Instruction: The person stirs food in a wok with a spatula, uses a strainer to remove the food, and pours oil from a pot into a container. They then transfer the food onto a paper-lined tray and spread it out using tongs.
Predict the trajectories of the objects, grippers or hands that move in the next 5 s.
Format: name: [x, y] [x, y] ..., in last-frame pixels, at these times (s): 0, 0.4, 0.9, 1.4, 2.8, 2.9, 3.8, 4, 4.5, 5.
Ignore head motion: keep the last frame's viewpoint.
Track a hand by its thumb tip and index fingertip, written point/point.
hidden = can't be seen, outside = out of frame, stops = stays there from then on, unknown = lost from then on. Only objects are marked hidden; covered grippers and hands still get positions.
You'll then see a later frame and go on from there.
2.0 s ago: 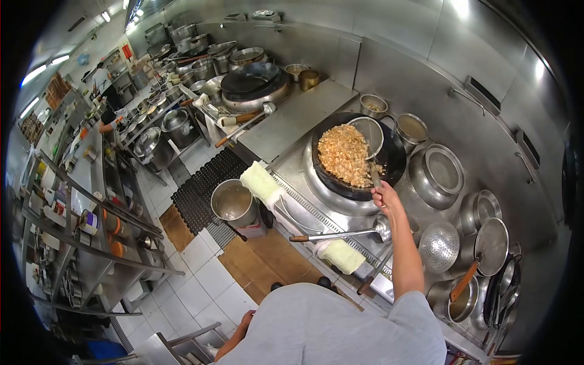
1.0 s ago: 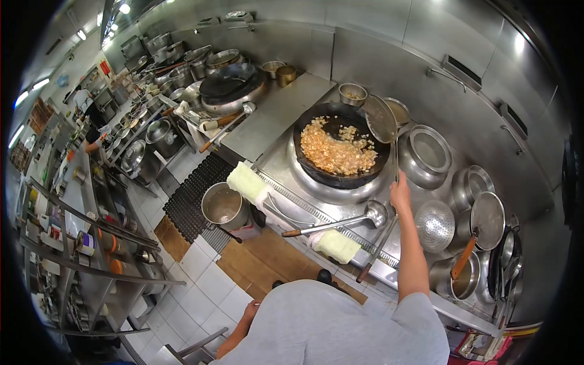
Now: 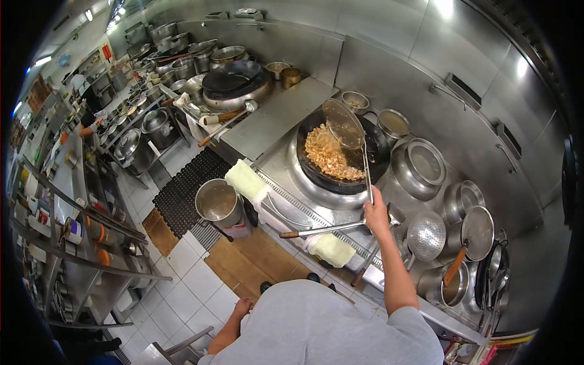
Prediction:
metal-handled mesh skimmer: [344, 124] [361, 127] [354, 127] [331, 137] [372, 156] [368, 148] [374, 122] [372, 125] [346, 126] [376, 147]
batch of golden fried food pieces: [329, 154] [330, 150] [332, 149] [336, 160] [342, 155] [339, 155] [334, 151] [334, 151] [334, 153] [337, 157]
right hand: [368, 203]/[372, 188] [376, 196]/[379, 184] [365, 176]/[366, 168] [380, 202]/[379, 186] [380, 203]/[380, 197] [378, 207]/[377, 199] [385, 186]/[388, 174] [379, 181]/[382, 173] [378, 197]/[378, 185] [385, 199]/[388, 190]

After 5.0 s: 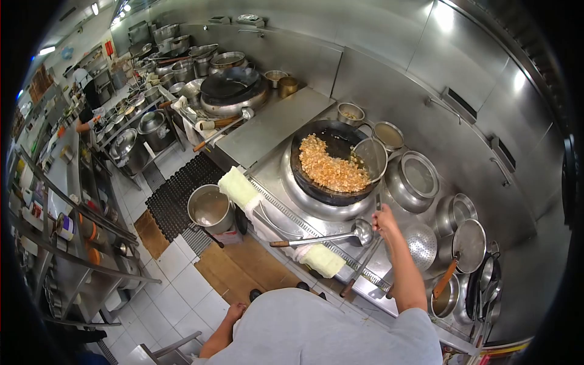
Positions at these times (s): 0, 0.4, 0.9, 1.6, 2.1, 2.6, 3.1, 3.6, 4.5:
metal-handled mesh skimmer: [370, 160] [348, 146] [321, 150] [379, 134] [345, 139] [330, 150] [345, 160] [379, 144] [334, 141]
left hand: [245, 306]/[244, 305] [246, 315]/[247, 313] [242, 314]/[242, 312] [243, 309]/[242, 308] [234, 326]/[233, 325] [240, 307]/[240, 306] [242, 301]/[243, 302] [241, 311]/[239, 307] [242, 309]/[242, 308]
right hand: [376, 211]/[380, 203] [364, 211]/[365, 202] [358, 214]/[359, 202] [382, 197]/[387, 186] [358, 189]/[357, 183] [375, 220]/[374, 207] [375, 226]/[377, 215] [388, 201]/[392, 189] [362, 224]/[364, 210]

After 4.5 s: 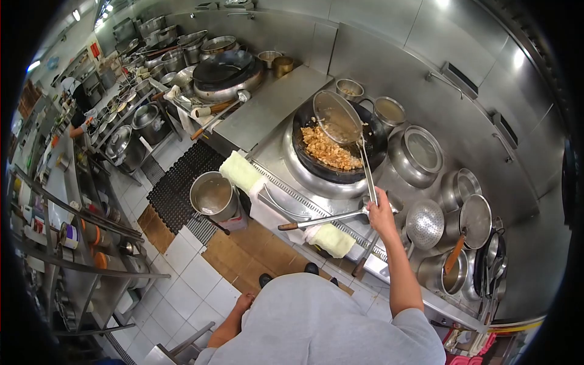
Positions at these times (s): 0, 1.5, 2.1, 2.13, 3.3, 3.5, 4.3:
metal-handled mesh skimmer: [338, 118] [356, 113] [406, 110] [410, 110] [482, 159] [426, 133] [361, 120]
wooden-handled mesh strainer: [475, 222] [475, 222] [475, 222] [475, 222] [441, 138] [371, 89] [341, 98]
batch of golden fried food pieces: [328, 150] [338, 137] [342, 139] [342, 139] [342, 139] [342, 139] [336, 138]
left hand: [254, 296]/[254, 295] [270, 260]/[270, 257] [330, 245]/[335, 241] [335, 248]/[340, 245] [403, 187]/[403, 177] [322, 151]/[323, 134] [284, 165]/[286, 147]
right hand: [371, 202]/[373, 188] [384, 171]/[385, 159] [388, 194]/[396, 184] [388, 192]/[395, 183] [442, 231]/[447, 225] [418, 211]/[422, 204] [362, 180]/[364, 174]

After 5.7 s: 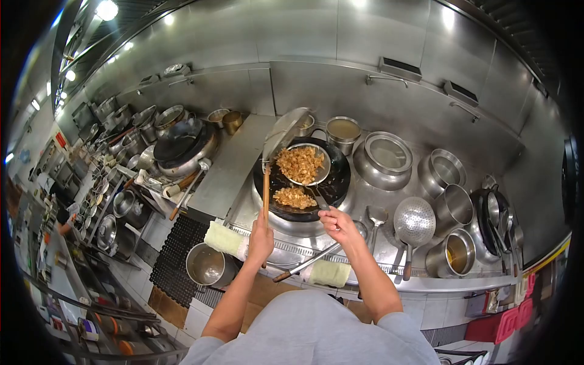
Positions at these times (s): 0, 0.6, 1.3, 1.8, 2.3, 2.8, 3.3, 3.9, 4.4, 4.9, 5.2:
metal-handled mesh skimmer: [306, 165] [290, 137] [324, 141] [324, 165] [290, 184] [305, 164] [298, 135] [287, 151] [328, 131] [313, 157] [296, 167]
wooden-handled mesh strainer: [285, 136] [275, 169] [274, 170] [274, 125] [264, 125] [257, 140] [267, 165] [278, 173] [274, 166] [280, 124] [284, 124]
batch of golden fried food pieces: [299, 166] [287, 166] [285, 171] [278, 128] [271, 129] [260, 146] [274, 165] [290, 172] [281, 166] [277, 127] [281, 127]
left hand: [269, 229]/[262, 207] [277, 228]/[279, 221] [267, 232]/[273, 223] [256, 197]/[263, 186] [253, 202]/[258, 190] [246, 215]/[249, 205] [266, 222]/[267, 216] [275, 229]/[281, 220] [267, 226]/[271, 218] [263, 188]/[267, 180] [265, 191]/[269, 181]
right hand: [327, 213]/[326, 209] [333, 207]/[332, 191] [353, 210]/[354, 194] [353, 205]/[351, 200] [321, 212]/[319, 214] [325, 199]/[326, 196] [337, 190]/[334, 177] [337, 199]/[332, 184] [345, 186]/[349, 177] [337, 197]/[336, 191] [327, 204]/[325, 199]

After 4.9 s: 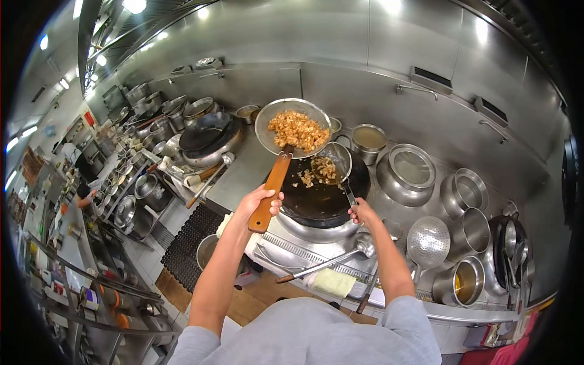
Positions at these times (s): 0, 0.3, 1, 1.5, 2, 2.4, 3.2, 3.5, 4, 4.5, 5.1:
metal-handled mesh skimmer: [332, 163] [313, 172] [347, 157] [299, 137] [298, 138] [321, 134] [352, 150] [327, 166] [304, 184] [354, 145] [303, 128]
wooden-handled mesh strainer: [293, 129] [296, 129] [279, 158] [295, 173] [289, 167] [298, 172] [296, 137] [299, 123] [294, 132] [288, 159] [296, 170]
batch of golden fried food pieces: [297, 130] [302, 131] [283, 161] [298, 174] [293, 167] [302, 172] [300, 139] [304, 124] [299, 134] [291, 161] [300, 172]
left hand: [272, 191]/[278, 183] [273, 194]/[280, 184] [272, 211]/[273, 207] [286, 225]/[288, 220] [277, 226]/[283, 220] [280, 229]/[287, 222] [272, 198]/[278, 191] [274, 185]/[281, 175] [271, 192]/[279, 183] [274, 212]/[275, 207] [274, 231]/[282, 223]
right hand: [352, 207]/[352, 200] [341, 213]/[339, 208] [374, 211]/[375, 203] [349, 201]/[348, 185] [347, 202]/[344, 187] [338, 195]/[338, 190] [369, 203]/[373, 191] [346, 210]/[346, 204] [336, 228]/[336, 223] [370, 213]/[374, 201] [366, 209]/[361, 187]

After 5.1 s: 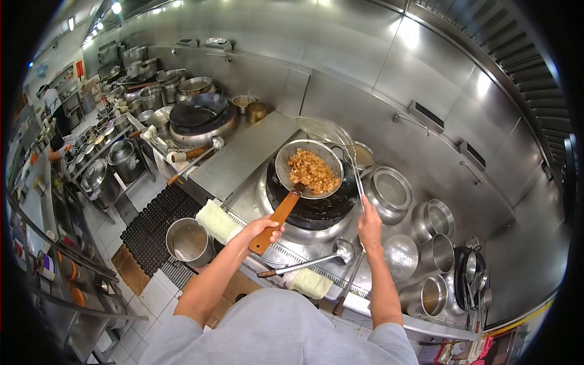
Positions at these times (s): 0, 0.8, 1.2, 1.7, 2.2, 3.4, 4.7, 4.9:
metal-handled mesh skimmer: [324, 131] [355, 164] [335, 186] [313, 187] [355, 166] [355, 139] [346, 168] [338, 179]
wooden-handled mesh strainer: [308, 169] [308, 150] [307, 135] [308, 136] [316, 133] [303, 154] [309, 140] [310, 133]
batch of golden fried food pieces: [312, 172] [311, 152] [311, 138] [311, 139] [319, 137] [306, 157] [312, 143] [314, 136]
left hand: [277, 224]/[283, 217] [275, 201]/[280, 193] [273, 187]/[278, 180] [274, 184]/[280, 179] [280, 181]/[286, 176] [279, 201]/[281, 197] [275, 193]/[281, 186] [276, 187]/[282, 180]
right hand: [365, 216]/[366, 196] [359, 217]/[365, 208] [345, 231]/[346, 223] [332, 225]/[333, 222] [346, 220]/[353, 208] [358, 203]/[365, 193] [362, 215]/[365, 204] [358, 228]/[359, 218]

